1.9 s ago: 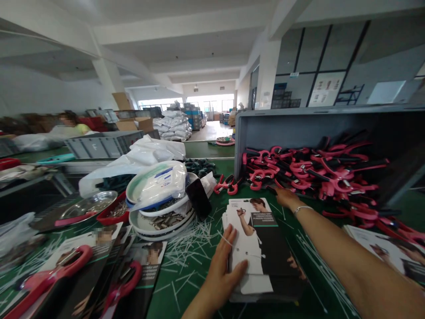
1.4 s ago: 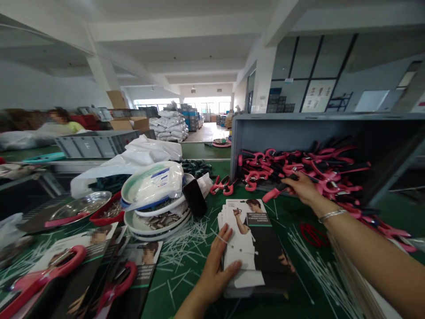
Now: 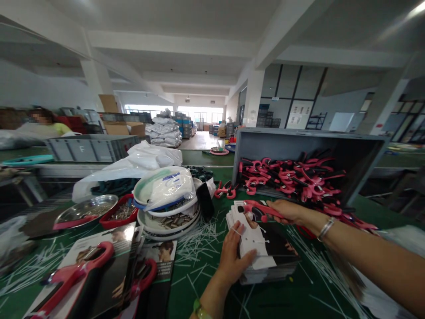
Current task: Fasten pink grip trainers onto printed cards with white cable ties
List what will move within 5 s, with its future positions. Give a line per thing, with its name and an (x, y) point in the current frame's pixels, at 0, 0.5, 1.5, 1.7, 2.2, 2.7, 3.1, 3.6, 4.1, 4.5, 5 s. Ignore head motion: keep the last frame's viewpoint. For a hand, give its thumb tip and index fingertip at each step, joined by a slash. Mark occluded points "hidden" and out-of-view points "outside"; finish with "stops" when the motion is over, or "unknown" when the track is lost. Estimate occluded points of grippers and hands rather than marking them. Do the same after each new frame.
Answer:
pink and black grip trainer: (269, 221) (259, 228) (261, 227) (262, 227) (262, 229) (262, 229) (262, 229) (264, 230) (259, 230) stops
printed backing card: (260, 236) (263, 238) (269, 243) (269, 243) (269, 243) (269, 243) (269, 243) (269, 243) (267, 242) (268, 241) (267, 238)
white cable tie: (236, 232) hidden hidden hidden hidden hidden hidden hidden hidden hidden (247, 214)

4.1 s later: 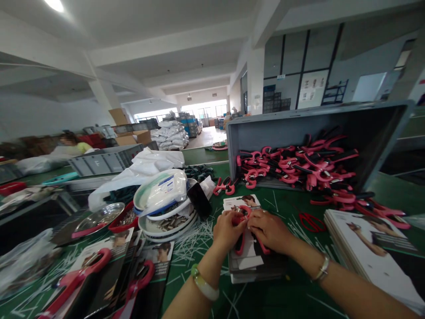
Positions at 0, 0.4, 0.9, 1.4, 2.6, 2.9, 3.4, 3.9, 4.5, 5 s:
pink and black grip trainer: (248, 229) (248, 230) (245, 227) (240, 223) (239, 223) (239, 222) (236, 220) (238, 220) (238, 222) (243, 222)
printed backing card: (254, 242) (254, 241) (251, 238) (248, 240) (247, 241) (246, 241) (246, 240) (246, 240) (245, 241) (248, 239)
left hand: (246, 220)/(244, 216) (245, 218)/(245, 216) (220, 225)/(214, 221) (230, 235)/(236, 230) (233, 232)/(236, 228) (234, 234)/(237, 231) (235, 236)/(235, 230) (236, 232)/(238, 231) (237, 236)/(241, 232) (236, 238)/(239, 229)
right hand: (252, 227)/(251, 232) (252, 229)/(251, 235) (252, 244)/(252, 245) (238, 232)/(240, 237) (239, 235)/(237, 237) (238, 231)/(236, 232) (238, 226)/(241, 233) (241, 224)/(243, 232) (243, 232)/(243, 235) (253, 241)/(248, 244)

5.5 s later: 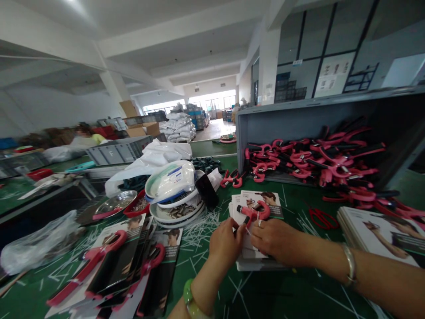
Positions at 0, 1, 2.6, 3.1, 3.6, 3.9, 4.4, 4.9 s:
pink and black grip trainer: (253, 216) (255, 218) (262, 222) stops
printed backing card: (258, 229) (259, 231) (268, 231) stops
white cable tie: (256, 220) (253, 229) hidden hidden hidden hidden hidden hidden
red scissors: (323, 218) (323, 218) (320, 212) (281, 220) (276, 221) (275, 217) stops
left hand: (242, 225)/(239, 231) (250, 232)/(244, 228) (258, 223)/(257, 228) (253, 218)/(252, 228) (258, 222)/(256, 231) (258, 220)/(255, 230) (259, 222)/(257, 230) (256, 219)/(255, 226)
right hand: (262, 245)/(256, 245) (255, 240)/(258, 246) (314, 210)/(312, 204) (293, 224)/(280, 218) (283, 223)/(271, 214) (287, 220)/(267, 210) (281, 220)/(266, 207) (283, 220)/(268, 212)

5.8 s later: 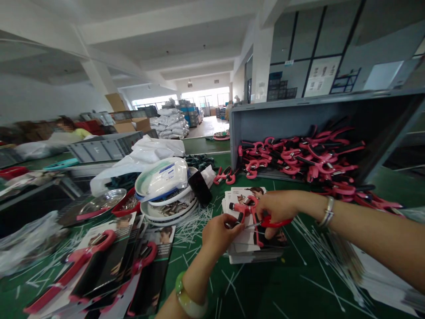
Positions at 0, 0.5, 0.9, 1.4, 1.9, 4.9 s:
pink and black grip trainer: (250, 215) (248, 215) (250, 215) (251, 214) (249, 215) (86, 246)
printed backing card: (255, 223) (254, 224) (254, 223) (256, 223) (254, 223) (91, 259)
red scissors: (274, 223) (268, 213) (273, 217) (276, 213) (268, 214) (316, 214)
left hand: (243, 224)/(236, 223) (241, 225)/(237, 224) (245, 224)/(240, 225) (242, 226)/(238, 224) (242, 225)/(239, 223) (231, 225)/(223, 228)
right hand: (271, 245)/(265, 227) (271, 231)/(264, 222) (281, 236)/(270, 229) (279, 232)/(269, 221) (272, 233)/(264, 222) (304, 233)/(304, 236)

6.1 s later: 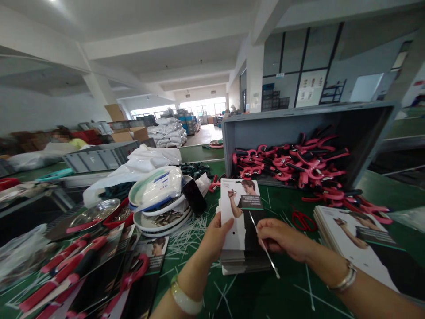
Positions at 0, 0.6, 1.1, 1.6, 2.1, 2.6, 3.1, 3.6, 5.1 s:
printed backing card: (242, 214) (241, 217) (238, 219) (234, 218) (234, 217) (234, 222) (245, 232) (209, 223) (218, 225)
white cable tie: (264, 245) (266, 243) (261, 251) (252, 242) (251, 234) (249, 241) (234, 224) (220, 210) (220, 210)
left hand: (237, 219)/(233, 211) (240, 231)/(234, 216) (249, 234)/(246, 224) (242, 228)/(239, 222) (243, 230)/(240, 222) (238, 231)/(236, 222) (233, 236)/(235, 226) (210, 223)/(216, 222) (215, 228)/(217, 227)
right hand: (258, 236)/(260, 237) (252, 229)/(257, 233) (247, 230)/(253, 241) (256, 259)/(250, 242) (258, 240)/(258, 253) (261, 229)/(258, 249) (239, 207)/(235, 204) (226, 215)/(224, 223) (217, 216)/(215, 220)

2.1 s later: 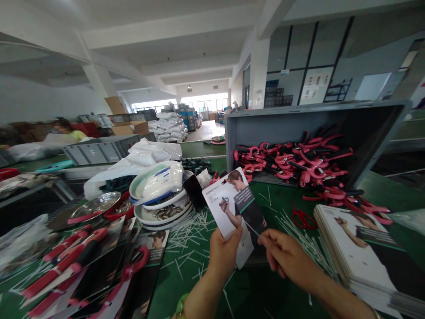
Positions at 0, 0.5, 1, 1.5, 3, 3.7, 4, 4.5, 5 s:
printed backing card: (236, 213) (236, 218) (247, 228) (210, 218) (219, 221) (239, 222) (230, 215) (236, 219) (236, 216)
white cable tie: (252, 230) (251, 237) (236, 220) (222, 206) (222, 206) (233, 215) (227, 212) (235, 210) hidden
left hand: (245, 226)/(242, 218) (240, 227)/(237, 218) (235, 232)/(236, 222) (211, 218)/(217, 218) (216, 223)/(219, 223) (229, 228)/(229, 220) (229, 222)/(228, 217) (230, 218)/(227, 211) (228, 223)/(220, 213)
right hand: (259, 237)/(259, 250) (263, 226)/(259, 245) (242, 204)/(237, 200) (228, 211)/(226, 218) (219, 211)/(217, 215) (258, 197)/(234, 198) (239, 211)/(234, 201) (271, 201)/(268, 200) (296, 237)/(293, 237)

